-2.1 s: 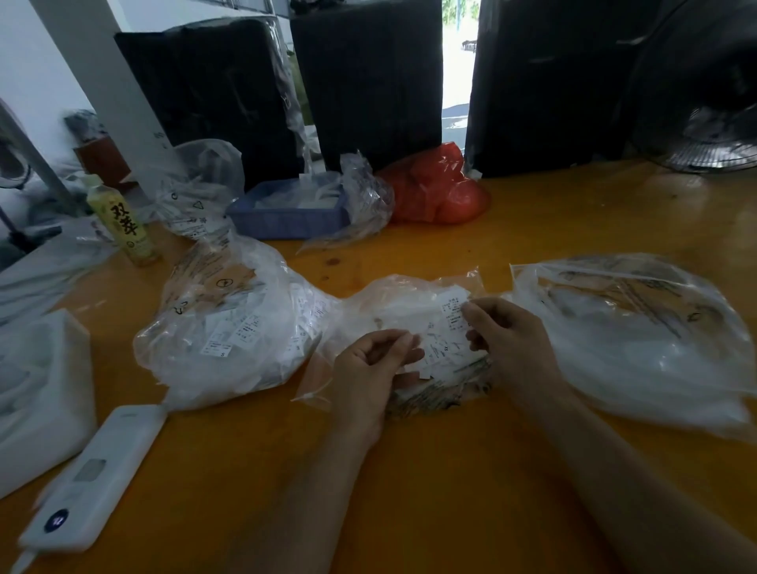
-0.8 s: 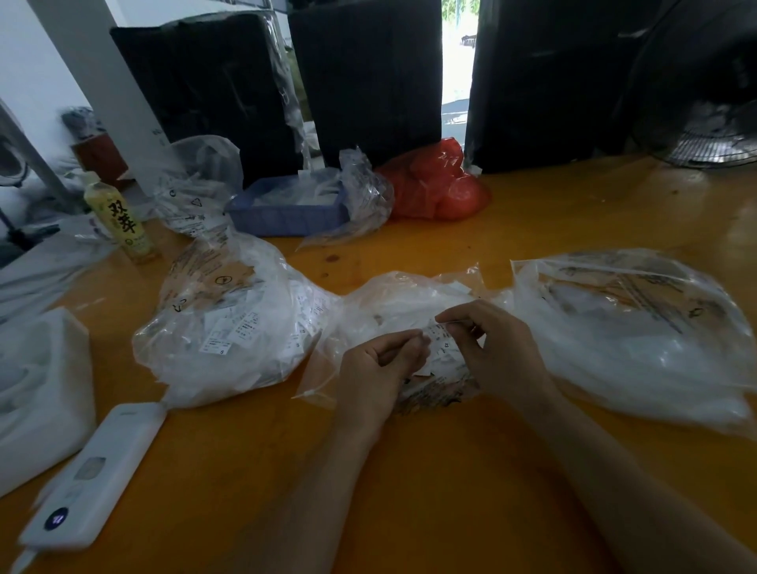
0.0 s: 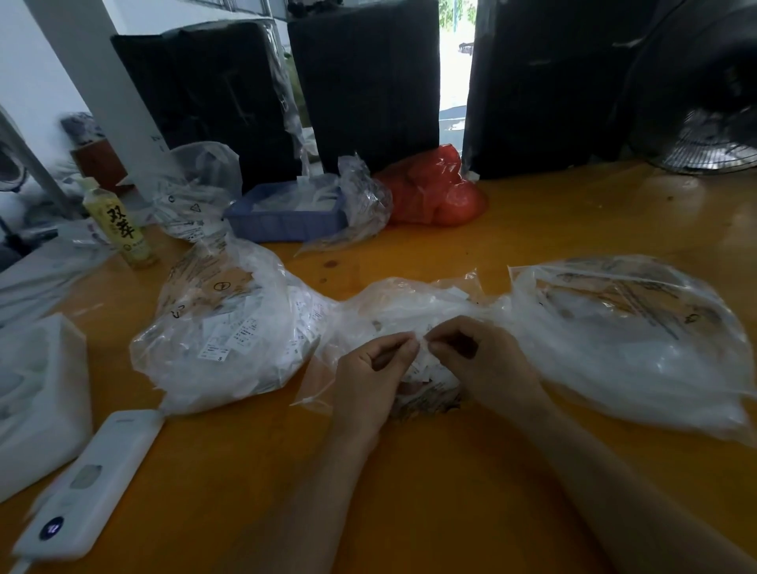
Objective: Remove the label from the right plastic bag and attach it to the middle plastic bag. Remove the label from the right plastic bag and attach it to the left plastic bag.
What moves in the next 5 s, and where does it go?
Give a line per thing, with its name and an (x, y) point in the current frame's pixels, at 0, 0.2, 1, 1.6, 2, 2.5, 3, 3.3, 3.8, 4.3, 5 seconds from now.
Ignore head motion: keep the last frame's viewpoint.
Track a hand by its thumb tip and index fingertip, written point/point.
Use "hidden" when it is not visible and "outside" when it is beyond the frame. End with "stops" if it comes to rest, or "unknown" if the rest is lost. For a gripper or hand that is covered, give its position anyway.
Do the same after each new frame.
white printed label: (421, 357) (401, 342) hidden hidden hidden hidden hidden hidden hidden hidden hidden
small clear plastic pouch: (421, 360) (403, 347) hidden hidden hidden hidden hidden hidden hidden hidden hidden
white printed label: hidden hidden hidden hidden hidden hidden hidden (456, 347) (461, 313) (472, 315) (436, 324)
small clear plastic pouch: hidden hidden hidden (441, 332) (430, 347) (394, 344) (401, 350) (404, 353) (407, 349) (408, 351) (417, 354)
left hand: (414, 339)/(413, 328) (408, 336)/(408, 318) (239, 295)/(246, 284) (439, 317)/(415, 297) (421, 339)/(420, 338) (389, 327)/(393, 326) (400, 339)/(399, 327) (394, 334)/(401, 331) (399, 337)/(397, 330) (399, 338)/(400, 329) (407, 338)/(412, 332)
right hand: (431, 343)/(426, 335) (455, 320)/(455, 309) (592, 305)/(589, 339) (452, 328)/(449, 317) (443, 328)/(441, 316) (440, 349)/(444, 324) (451, 332)/(450, 334) (443, 342)/(437, 334) (449, 322)/(466, 295) (463, 318)/(465, 317) (448, 322)/(447, 324)

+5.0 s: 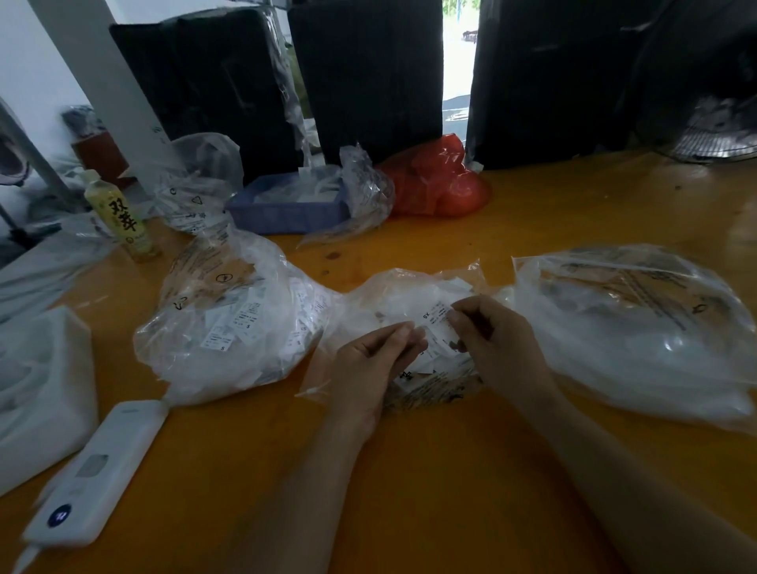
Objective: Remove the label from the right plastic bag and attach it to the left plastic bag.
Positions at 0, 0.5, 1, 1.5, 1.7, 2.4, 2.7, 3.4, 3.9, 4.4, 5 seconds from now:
white printed label: (439, 315) (437, 325) (432, 337) (427, 343) (424, 338) (354, 291) hidden hidden hidden hidden hidden
small clear plastic pouch: (420, 344) (426, 348) (427, 347) (426, 349) (422, 346) (352, 298) hidden hidden hidden hidden hidden
small clear plastic pouch: hidden hidden hidden hidden hidden hidden hidden (510, 298) (423, 332) (398, 335) (398, 338)
left hand: (409, 329)/(415, 323) (418, 326)/(417, 320) (413, 326)/(419, 321) (421, 329)/(422, 320) (412, 328)/(413, 319) (344, 297)/(343, 276) (237, 322)/(239, 310) (397, 314)/(408, 305) (411, 316)/(420, 304) (400, 316)/(408, 318) (390, 319)/(389, 313)
right hand: (451, 313)/(449, 314) (456, 317)/(451, 315) (444, 329)/(438, 312) (435, 331)/(432, 309) (439, 327)/(440, 322) (485, 296)/(481, 290) (588, 327)/(583, 322) (527, 281)/(523, 275) (445, 319)/(437, 316) (602, 306)/(604, 325) (415, 362)/(410, 330)

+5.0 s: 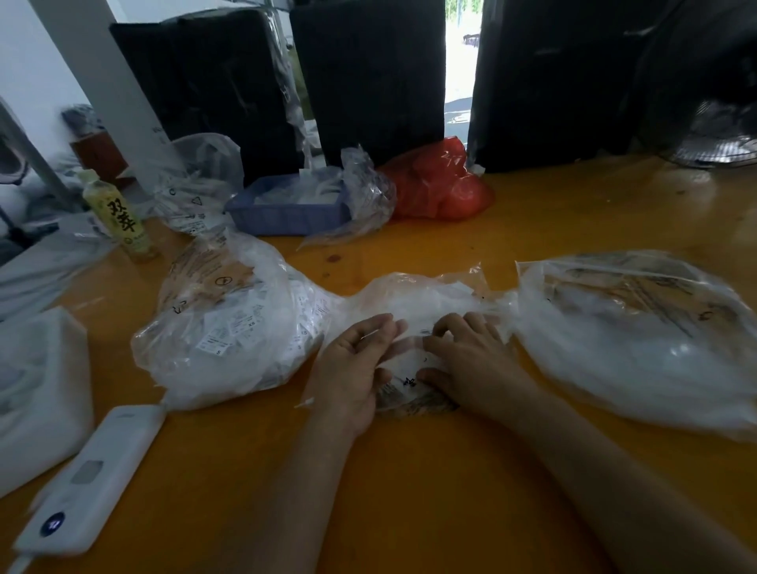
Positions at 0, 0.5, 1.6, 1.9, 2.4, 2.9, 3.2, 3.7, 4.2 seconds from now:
white printed label: hidden (458, 314) (452, 345) (464, 325) (451, 302) (469, 309) (477, 308) (464, 316) (461, 318)
small clear plastic pouch: (400, 343) (401, 340) (415, 349) stops
left hand: (392, 323)/(391, 317) (396, 329)/(393, 318) (419, 335)/(409, 312) (406, 332)/(404, 326) (395, 328)/(400, 318) (395, 327)/(398, 318) (404, 332)/(406, 321) (407, 332)/(409, 320) (401, 329)/(402, 320)
right hand: (417, 367)/(412, 334) (447, 317)/(444, 308) (428, 344)/(433, 342) (447, 321)/(442, 313) (454, 312)/(468, 288) (464, 314)/(473, 313) (466, 312)/(468, 303) (453, 313)/(460, 312) (451, 314)/(458, 314)

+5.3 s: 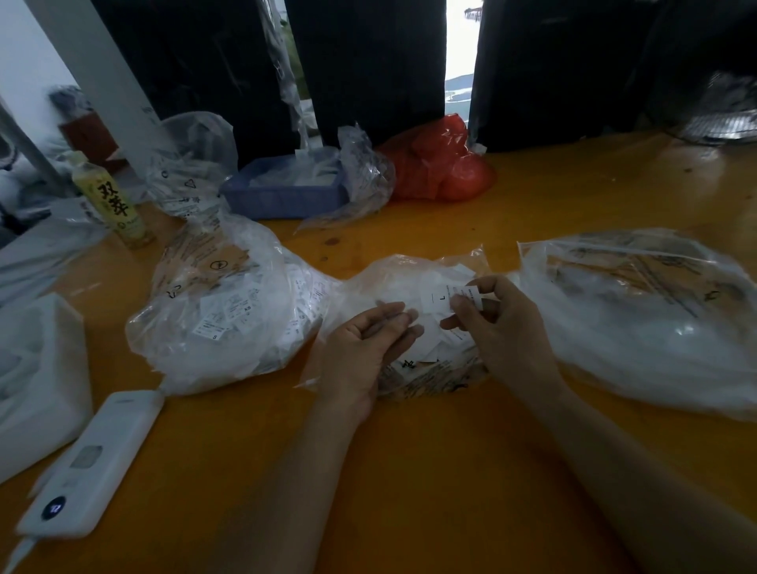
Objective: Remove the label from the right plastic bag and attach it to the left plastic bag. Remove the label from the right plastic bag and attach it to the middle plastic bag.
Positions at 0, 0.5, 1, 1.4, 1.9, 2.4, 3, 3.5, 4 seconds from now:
white printed label: (461, 298) (456, 305) (459, 308) (460, 308) (441, 320) (429, 319) (422, 324) (415, 324) (219, 294)
small clear plastic pouch: (414, 329) (415, 331) (414, 332) (418, 333) (416, 333) (417, 333) (417, 333) (415, 331) (219, 298)
left hand: (407, 319)/(404, 308) (406, 317)/(404, 309) (403, 317)/(405, 308) (412, 322)/(407, 310) (407, 321)/(400, 309) (412, 320)/(406, 308) (410, 316)/(406, 306) (414, 320)/(409, 303) (213, 295)/(205, 277)
right hand: (454, 292)/(461, 292) (444, 301)/(452, 297) (446, 307)/(453, 298) (447, 303)/(455, 297) (442, 318)/(446, 313) (444, 306)/(450, 298) (428, 320)/(434, 309) (444, 310)/(448, 307) (578, 306)/(586, 299)

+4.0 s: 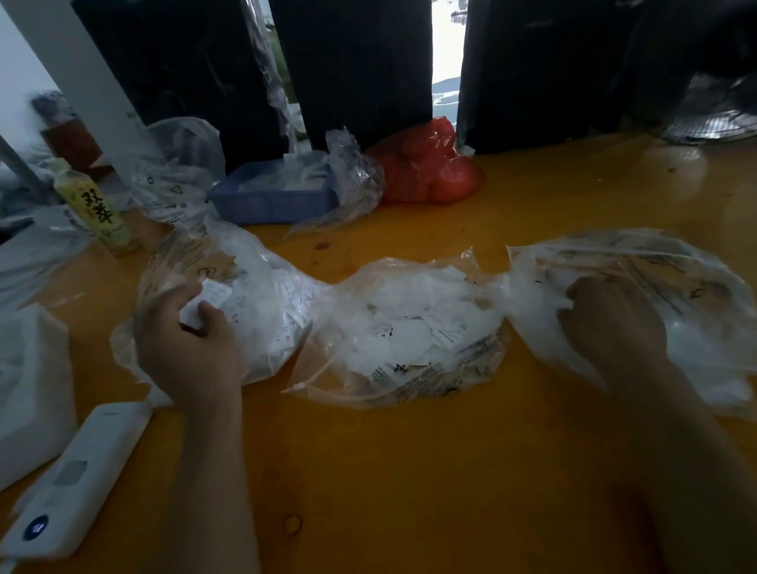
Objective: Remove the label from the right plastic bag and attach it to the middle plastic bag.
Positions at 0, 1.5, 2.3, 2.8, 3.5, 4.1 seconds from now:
white printed label: (206, 302) (230, 310) stops
small clear plastic pouch: (206, 307) (230, 310) stops
small clear plastic pouch: hidden (420, 338) (420, 339) (415, 342) (392, 331) (398, 330)
left hand: (199, 304)/(191, 285) (407, 318)/(415, 311) (403, 318)/(409, 312) (407, 322)/(410, 324) (381, 314)/(372, 313) (385, 319)/(386, 310)
right hand: (567, 307)/(575, 299) (428, 312)/(420, 337) (437, 304)/(428, 325) (423, 320)/(423, 325) (411, 359)/(407, 335) (474, 290)/(470, 284)

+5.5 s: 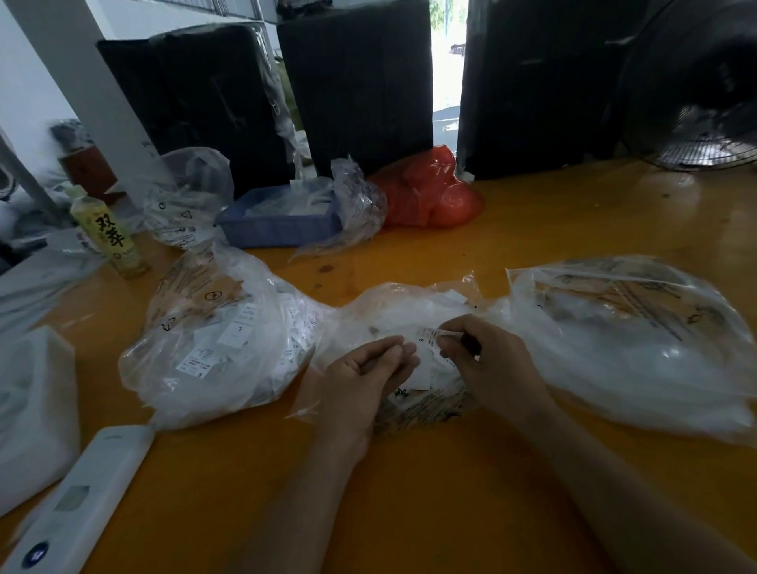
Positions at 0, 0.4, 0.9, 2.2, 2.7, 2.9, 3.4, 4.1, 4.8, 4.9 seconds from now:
white printed label: (436, 337) (430, 346) (429, 344) (426, 349) (422, 354) (409, 365) (410, 345) hidden hidden hidden
left hand: (399, 349)/(401, 339) (398, 351)/(400, 339) (403, 349)/(400, 340) (396, 345)/(396, 334) (409, 349)/(407, 336) (405, 343)/(405, 333) (399, 343)/(394, 327) (233, 325)/(235, 311) (430, 339)/(421, 328) (428, 353)/(427, 345)
right hand: (443, 336)/(438, 333) (438, 343)/(435, 336) (440, 340)/(437, 335) (436, 346)/(433, 343) (431, 343)/(433, 333) (422, 348)/(413, 341) (445, 328)/(448, 316) (598, 313)/(599, 347) (439, 338)/(446, 335) (437, 337)/(445, 334)

